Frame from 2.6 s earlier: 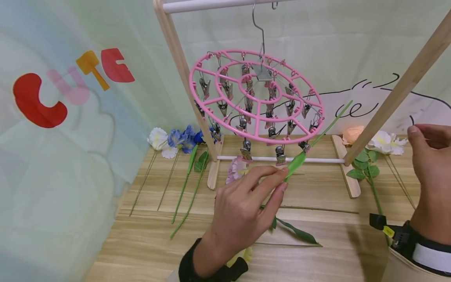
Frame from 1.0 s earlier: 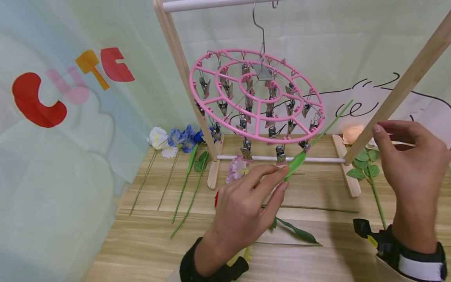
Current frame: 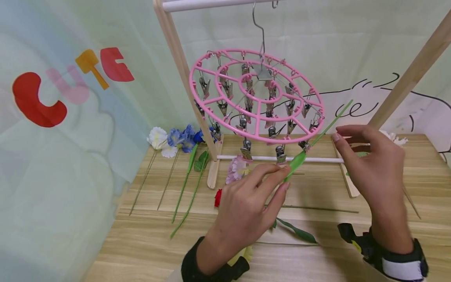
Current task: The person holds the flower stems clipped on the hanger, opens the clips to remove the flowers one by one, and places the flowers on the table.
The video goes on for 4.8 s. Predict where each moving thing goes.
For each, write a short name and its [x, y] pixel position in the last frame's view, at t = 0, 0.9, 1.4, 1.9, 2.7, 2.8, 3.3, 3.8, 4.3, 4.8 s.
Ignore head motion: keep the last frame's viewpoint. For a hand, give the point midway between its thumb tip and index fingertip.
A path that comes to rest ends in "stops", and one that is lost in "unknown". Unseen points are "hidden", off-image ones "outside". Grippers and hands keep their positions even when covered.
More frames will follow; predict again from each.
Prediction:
white tulip with green stem: [297, 162] [295, 163] [293, 167] [289, 169] [285, 174] [285, 173] [287, 183] stops
left hand: [280, 178] [284, 176] [283, 174] [279, 172] [272, 174] [272, 175] [271, 183] stops
right hand: [326, 133] [292, 148] [289, 151] [285, 158] [278, 165] [278, 164] [282, 160] [281, 157] [290, 156] [289, 179]

